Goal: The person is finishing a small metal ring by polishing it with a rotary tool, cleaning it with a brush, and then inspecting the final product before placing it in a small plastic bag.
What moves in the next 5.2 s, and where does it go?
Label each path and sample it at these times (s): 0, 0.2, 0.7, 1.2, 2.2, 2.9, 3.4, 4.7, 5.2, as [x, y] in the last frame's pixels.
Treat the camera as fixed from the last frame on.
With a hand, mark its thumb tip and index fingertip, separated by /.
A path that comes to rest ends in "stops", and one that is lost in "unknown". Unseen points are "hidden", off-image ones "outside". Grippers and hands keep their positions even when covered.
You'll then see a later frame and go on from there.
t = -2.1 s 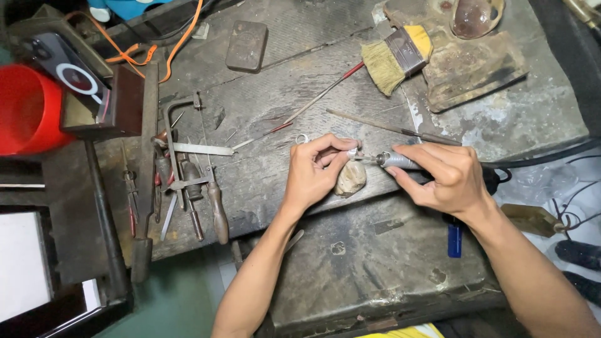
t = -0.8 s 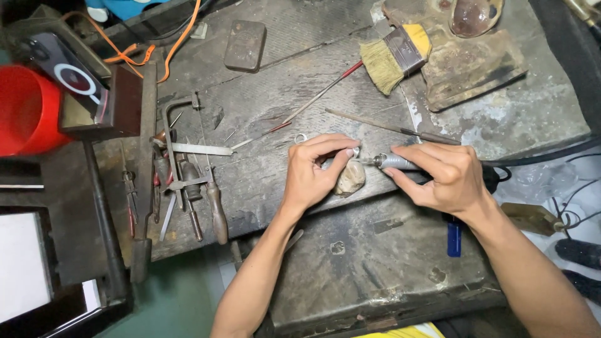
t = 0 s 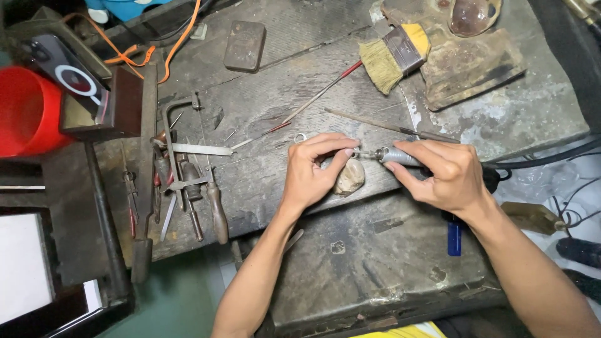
small silver ring: [356, 151] [356, 151] [355, 151] [355, 150] [352, 153] [352, 152] [344, 140] [351, 151] [354, 151]
left hand: [349, 149]/[358, 144] [349, 150]/[358, 144] [350, 151]/[356, 141] [349, 151]/[356, 141] [349, 152]/[354, 143] [349, 152]/[353, 147] [340, 146]/[345, 130] [347, 152]/[351, 141] [349, 152]/[353, 142]

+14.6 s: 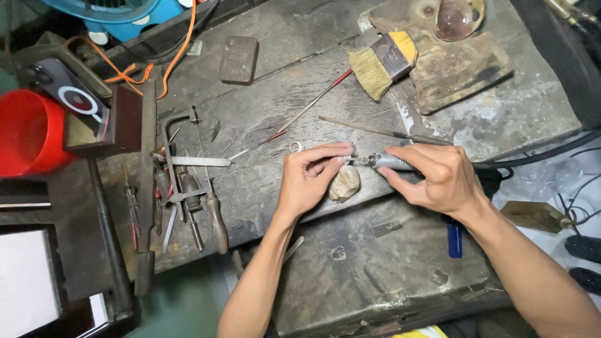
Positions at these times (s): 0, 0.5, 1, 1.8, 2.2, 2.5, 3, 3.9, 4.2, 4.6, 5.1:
small silver ring: [347, 159] [345, 159] [344, 159] [343, 159] [344, 159] [344, 159] [343, 160] [343, 158] [343, 158] [336, 154] [335, 146]
left hand: [342, 160]/[350, 150] [342, 160]/[350, 151] [342, 161]/[349, 151] [342, 161]/[347, 150] [342, 161]/[349, 151] [342, 161]/[350, 151] [342, 161]/[348, 150] [343, 160]/[346, 150] [342, 161]/[345, 149] [335, 154]/[338, 140] [339, 156]/[331, 130]
right hand: [386, 167]/[387, 156] [384, 170]/[386, 159] [384, 167]/[387, 157] [383, 168]/[388, 157] [382, 168]/[385, 157] [384, 168]/[385, 158] [385, 168]/[388, 158] [384, 167]/[385, 157] [384, 170]/[385, 160] [391, 165]/[392, 151] [394, 158]/[394, 147]

